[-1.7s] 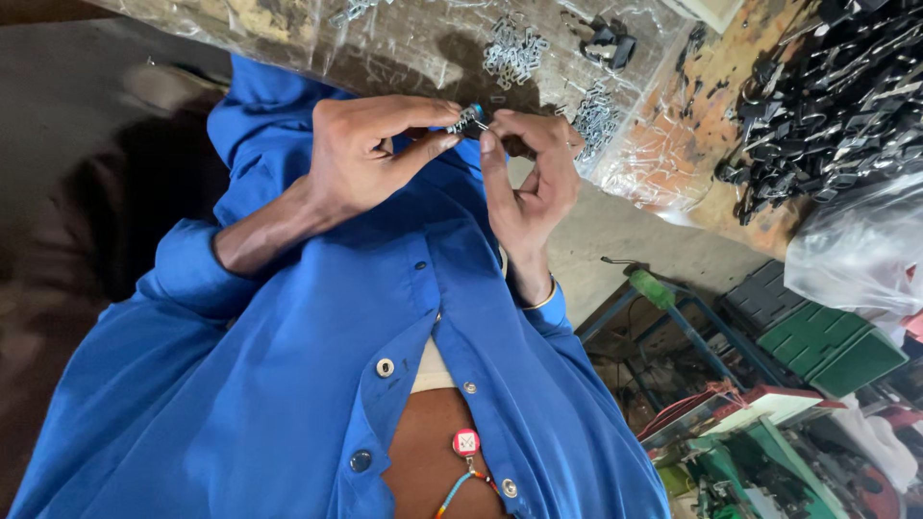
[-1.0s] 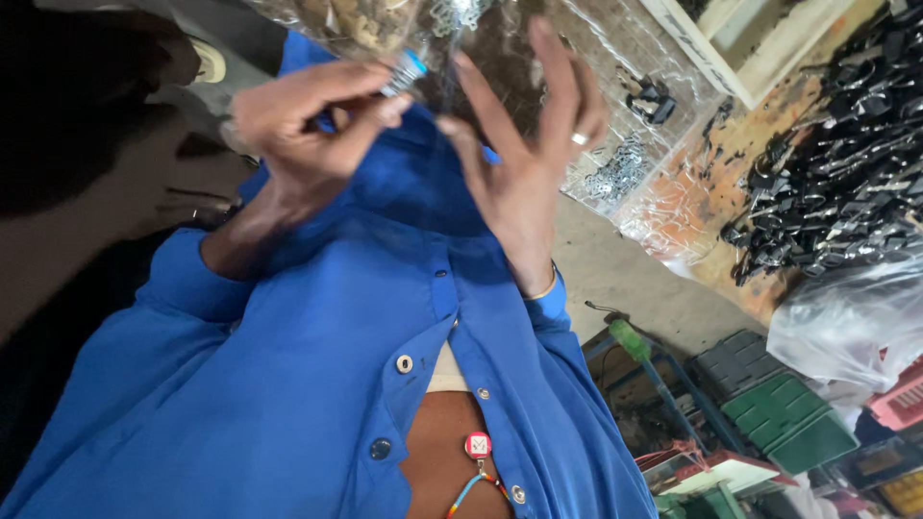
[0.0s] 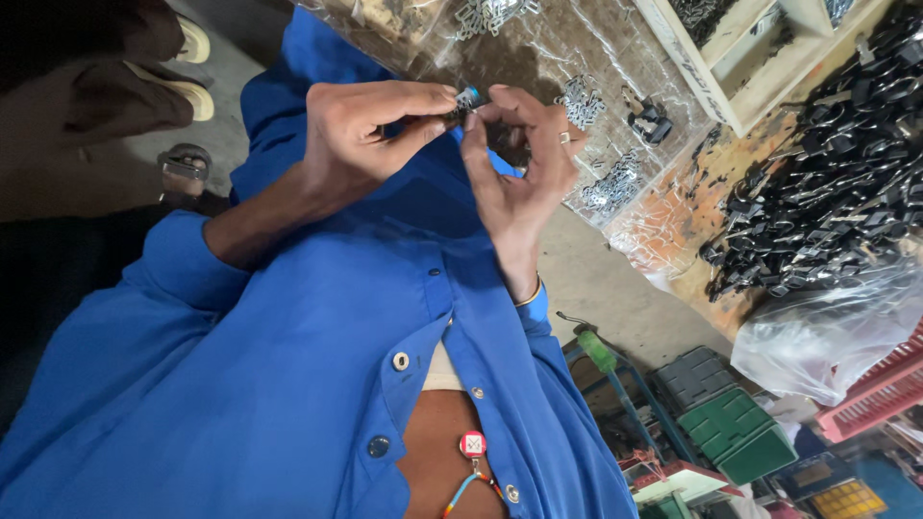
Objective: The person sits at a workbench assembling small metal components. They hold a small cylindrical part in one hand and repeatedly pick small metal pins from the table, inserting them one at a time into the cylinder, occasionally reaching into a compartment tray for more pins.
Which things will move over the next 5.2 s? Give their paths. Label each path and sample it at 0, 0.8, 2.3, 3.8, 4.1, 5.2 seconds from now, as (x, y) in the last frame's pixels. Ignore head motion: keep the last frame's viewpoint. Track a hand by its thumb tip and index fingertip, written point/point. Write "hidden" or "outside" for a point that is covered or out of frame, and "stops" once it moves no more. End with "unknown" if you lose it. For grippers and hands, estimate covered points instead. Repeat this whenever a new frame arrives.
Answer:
blue-capped metal lock cylinder: (463, 102) (453, 110) (483, 148) (488, 140) (488, 139) (507, 176)
left hand: (442, 118)/(443, 97) (437, 124)/(435, 104) (467, 162)/(469, 139) (474, 155)/(474, 131) (477, 152)/(478, 130) (499, 183)/(516, 165)
right hand: (471, 126)/(497, 96) (488, 154)/(497, 151) (525, 201)/(541, 199) (507, 185)/(517, 184) (497, 164)/(512, 160) (627, 131)/(664, 123)

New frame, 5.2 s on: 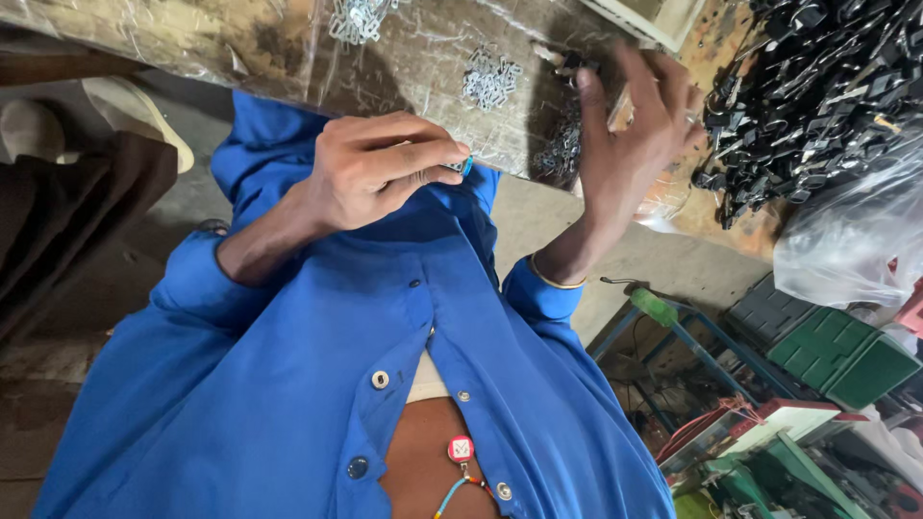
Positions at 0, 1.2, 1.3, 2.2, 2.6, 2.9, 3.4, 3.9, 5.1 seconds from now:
blue-capped metal lock cylinder: (459, 164) (452, 137) (457, 151) hidden hidden hidden hidden hidden hidden
bunch of black-headed keys: (571, 65) (517, 151) (526, 167) hidden hidden hidden hidden hidden hidden
bunch of black-headed keys: hidden hidden hidden hidden hidden (724, 133) (708, 94) (588, 51) (594, 52)
left hand: (456, 173)/(462, 151) (444, 151)/(445, 124) (445, 168)/(445, 141) (465, 190)/(468, 161) outside outside outside outside outside
right hand: (579, 77)/(614, 57) (464, 149)/(474, 125) (473, 169)/(478, 151) (734, 150)/(778, 130) (718, 132)/(758, 107) (711, 128)/(728, 133) (713, 98)/(716, 117) (584, 70)/(607, 43) outside

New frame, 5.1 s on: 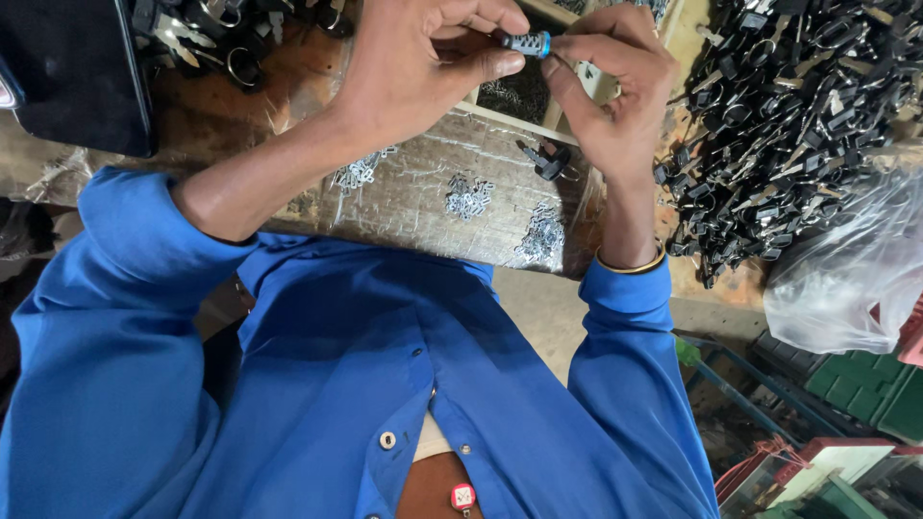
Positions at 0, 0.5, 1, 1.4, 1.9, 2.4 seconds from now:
left hand: (515, 66)/(516, 25) (513, 64)/(515, 25) (516, 79)/(513, 44) stops
right hand: (550, 65)/(560, 51) (572, 40)/(591, 37) (554, 51)/(547, 37) (555, 57)/(560, 35) (569, 50)/(581, 36) (547, 57)/(543, 39)

